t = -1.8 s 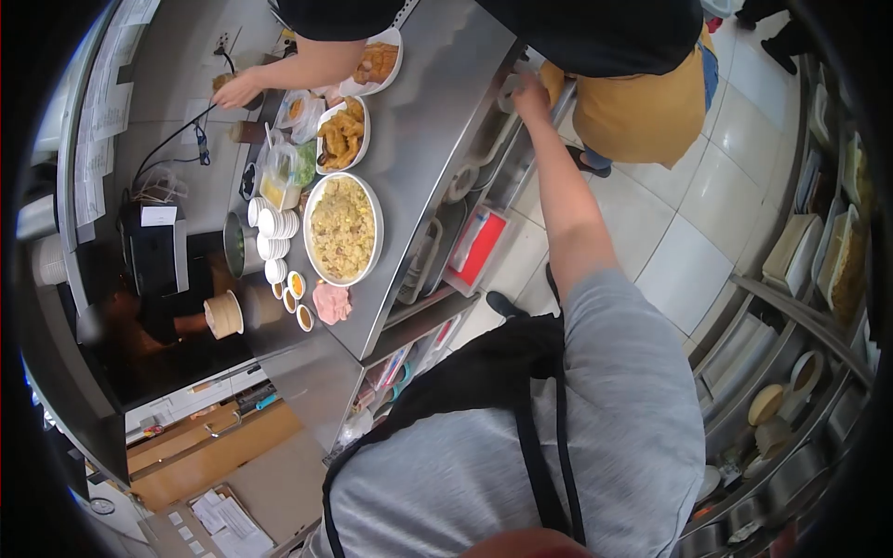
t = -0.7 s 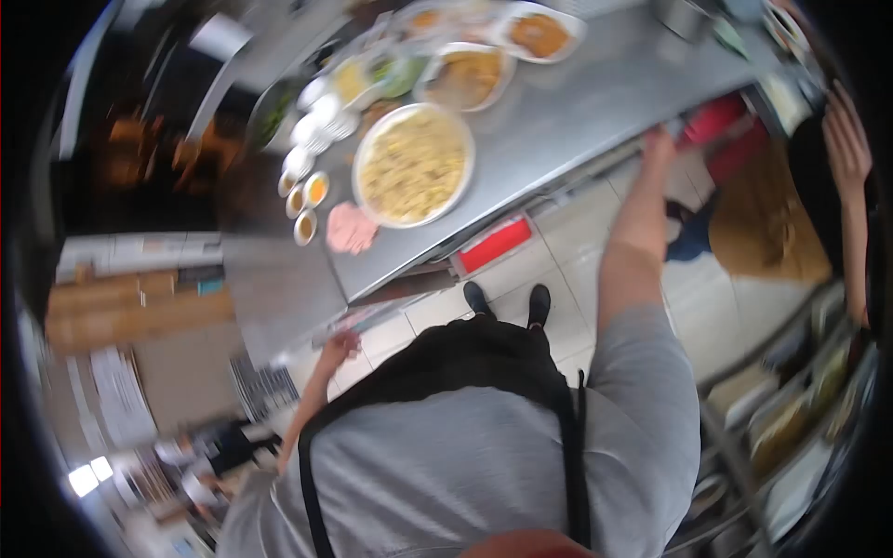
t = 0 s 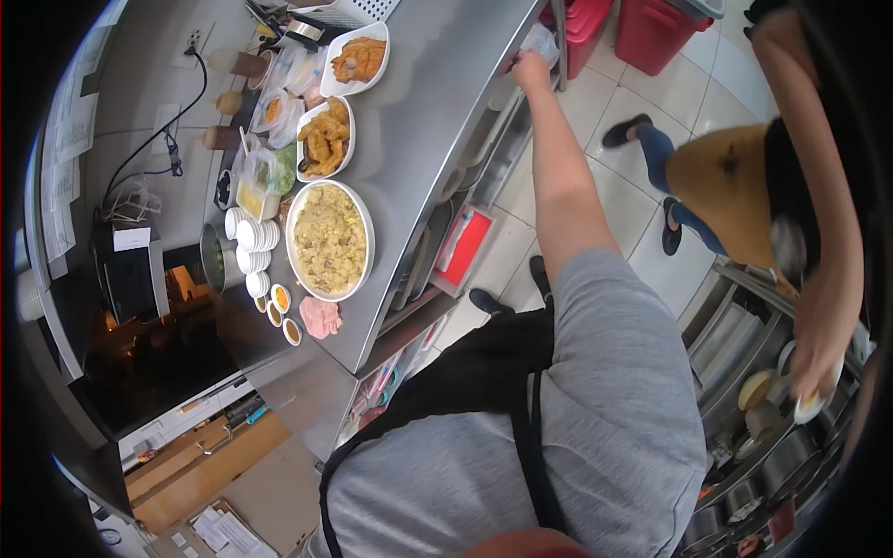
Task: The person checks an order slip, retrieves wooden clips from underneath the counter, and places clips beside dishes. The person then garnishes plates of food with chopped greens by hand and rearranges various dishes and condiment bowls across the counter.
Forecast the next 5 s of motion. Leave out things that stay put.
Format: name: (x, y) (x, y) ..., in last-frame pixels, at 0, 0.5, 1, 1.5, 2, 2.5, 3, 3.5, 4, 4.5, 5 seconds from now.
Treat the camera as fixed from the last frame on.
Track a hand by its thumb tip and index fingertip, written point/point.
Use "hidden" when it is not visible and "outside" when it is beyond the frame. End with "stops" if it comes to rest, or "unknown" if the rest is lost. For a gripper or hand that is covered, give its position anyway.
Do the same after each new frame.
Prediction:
left hand: (382, 409)/(386, 408) (360, 391)/(362, 385) (285, 266)/(290, 275) (304, 276)/(309, 274) (389, 352)/(389, 346) (388, 390)/(385, 386) stops
right hand: (518, 57)/(513, 50) (511, 38)/(508, 34) (552, 93)/(549, 100) (406, 243)/(401, 236) (484, 190)/(487, 185) (509, 85)/(507, 75) (547, 51)/(546, 41) (544, 32)/(543, 27) (558, 31)/(561, 29) (552, 42)/(546, 34) (540, 52)/(535, 40)

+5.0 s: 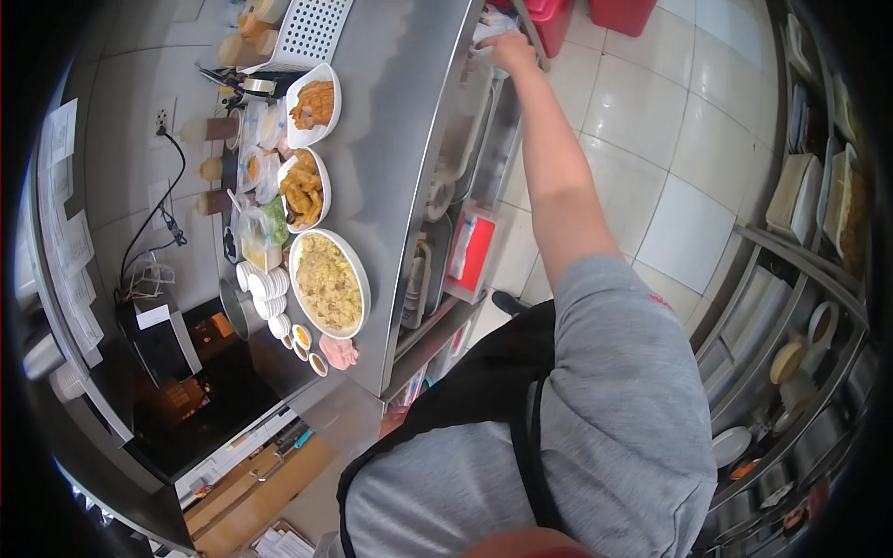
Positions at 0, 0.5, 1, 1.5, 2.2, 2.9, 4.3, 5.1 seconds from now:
wooden clip: hidden hidden hidden hidden (400, 385) (440, 254) hidden hidden
left hand: (406, 409)/(405, 407) (408, 408)/(409, 408) (367, 387)/(368, 380) (292, 279)/(294, 284) (399, 387)/(404, 382) (422, 407)/(423, 407) (347, 378)/(349, 373) (301, 285)/(299, 271)
right hand: (495, 47)/(486, 36) (510, 39)/(514, 29) (514, 54)/(513, 66) (528, 182)/(532, 167) (401, 374)/(391, 369) (442, 248)/(430, 241) (444, 191)/(444, 185) (510, 249)/(516, 258)

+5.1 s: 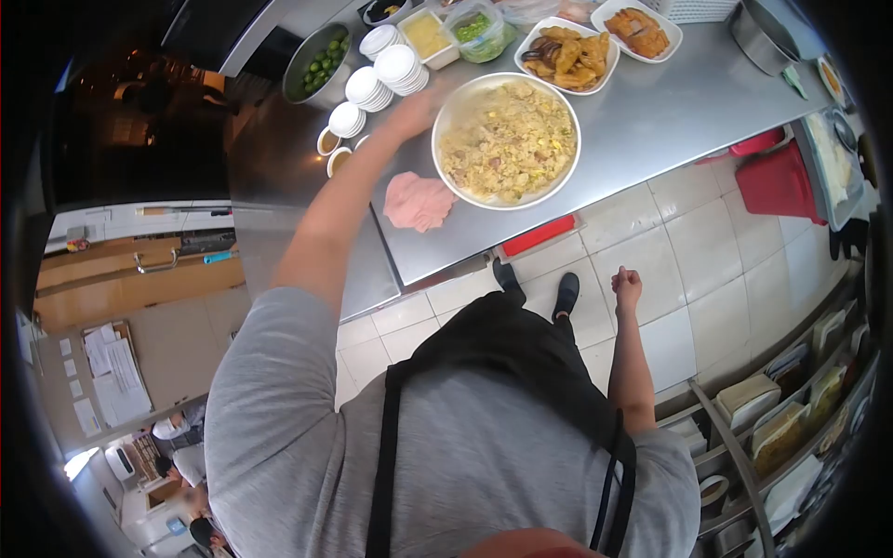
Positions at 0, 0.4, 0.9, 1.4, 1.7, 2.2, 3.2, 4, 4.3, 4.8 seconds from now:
wooden clip: hidden hidden (395, 90) (519, 296) (518, 271) (503, 245) hidden hidden hidden hidden
left hand: (440, 109)/(453, 97) (402, 127)/(400, 116) (391, 94)/(392, 87) (514, 302)/(516, 281) (438, 317)/(437, 303) (421, 325)/(426, 311) (464, 212)/(463, 211) (433, 321)/(434, 310) (435, 328)/(436, 316) (452, 254)/(450, 242)
right hand: (622, 262)/(620, 271) (621, 233)/(621, 243) (624, 258)/(621, 255) (532, 303)/(531, 294) (532, 273)/(527, 258) (515, 255)/(515, 242) (523, 275)/(513, 260) (629, 194)/(632, 175) (622, 202)/(623, 184) (630, 176)/(628, 170)

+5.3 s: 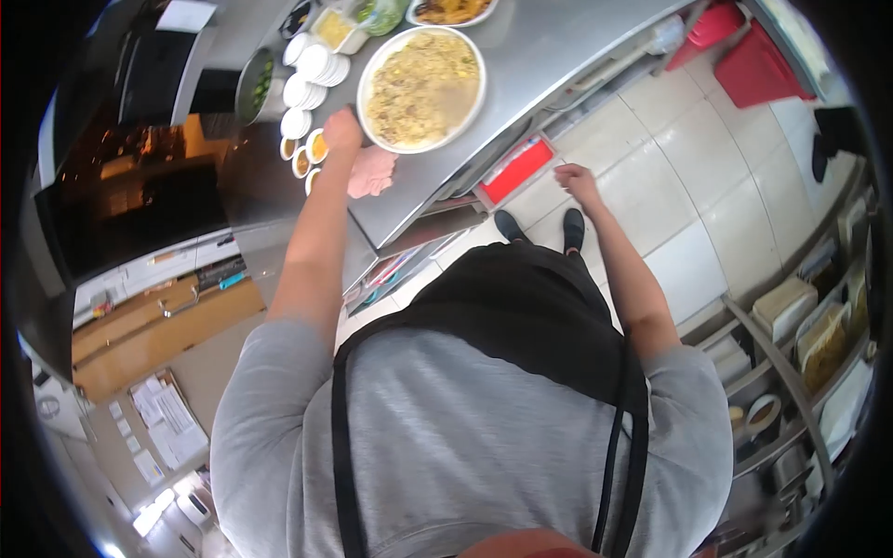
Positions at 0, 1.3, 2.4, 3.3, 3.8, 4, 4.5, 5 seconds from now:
wooden clip: hidden hidden (349, 117) (434, 184) (539, 140) (536, 135) (528, 122) (544, 120)
left hand: (352, 113)/(349, 111) (442, 271)/(438, 267) (403, 227)/(405, 222) (410, 176)/(410, 167) (453, 238)/(446, 220) (442, 269)/(440, 254) (432, 274)/(426, 260) (426, 270)/(422, 256)
right hand: (557, 173)/(555, 167) (521, 155)/(510, 132) (506, 130)/(502, 126) (485, 190)/(473, 187) (551, 136)/(553, 133) (545, 109)/(545, 98) (541, 124)/(541, 122) (563, 127)/(554, 124)

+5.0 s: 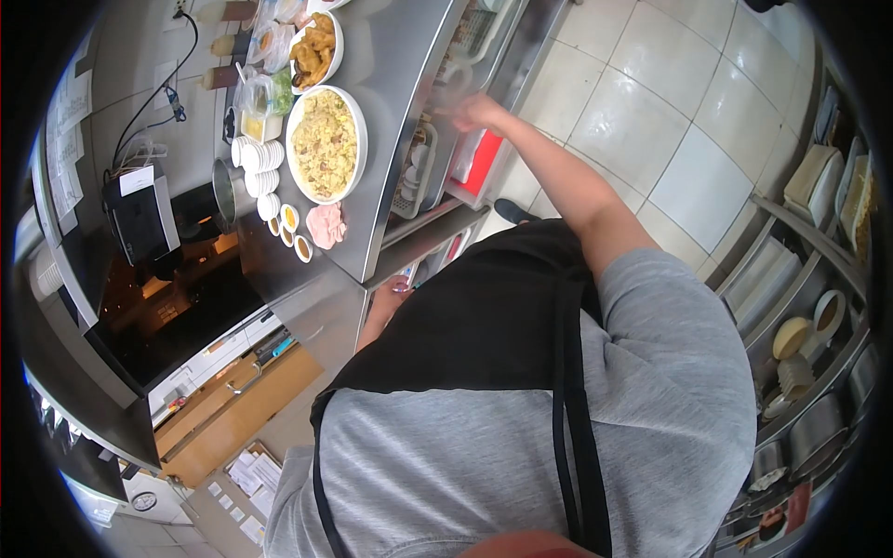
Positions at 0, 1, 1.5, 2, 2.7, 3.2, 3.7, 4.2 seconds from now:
wooden clip: (441, 112) (446, 136) hidden hidden hidden hidden hidden hidden
right hand: (461, 108)/(452, 110) (457, 120)/(451, 120) (460, 78)/(449, 65) (466, 68)/(459, 59) (487, 38)/(484, 38) outside outside outside

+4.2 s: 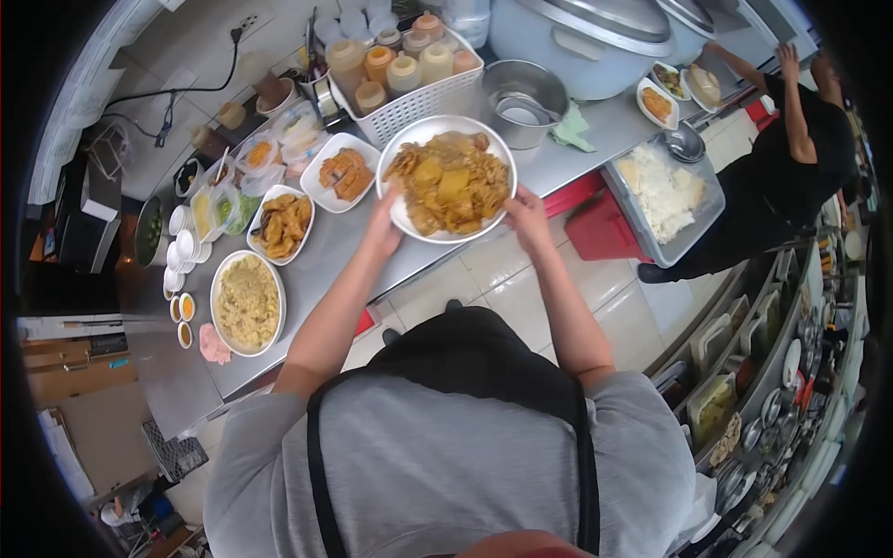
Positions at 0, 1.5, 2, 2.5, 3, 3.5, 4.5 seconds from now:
large white plate of yellow curry: (446, 179) (360, 159) (327, 150) (227, 277) (197, 347) (181, 331) (201, 298)
green cloth: (572, 130) (454, 159) (433, 234) (389, 246) (346, 322) (404, 186) (312, 255)
left hand: (399, 184)/(406, 175) (284, 174)/(301, 160) (256, 175)/(272, 161) (179, 328)/(186, 307) (169, 389)/(175, 371) (153, 364)/(161, 349) (162, 324)/(171, 306)
right hand: (502, 199)/(497, 181) (452, 181)/(450, 163) (462, 190)/(461, 173) (339, 277)/(336, 238) (317, 306)/(315, 296) (397, 207)/(397, 189) (333, 265)/(319, 255)

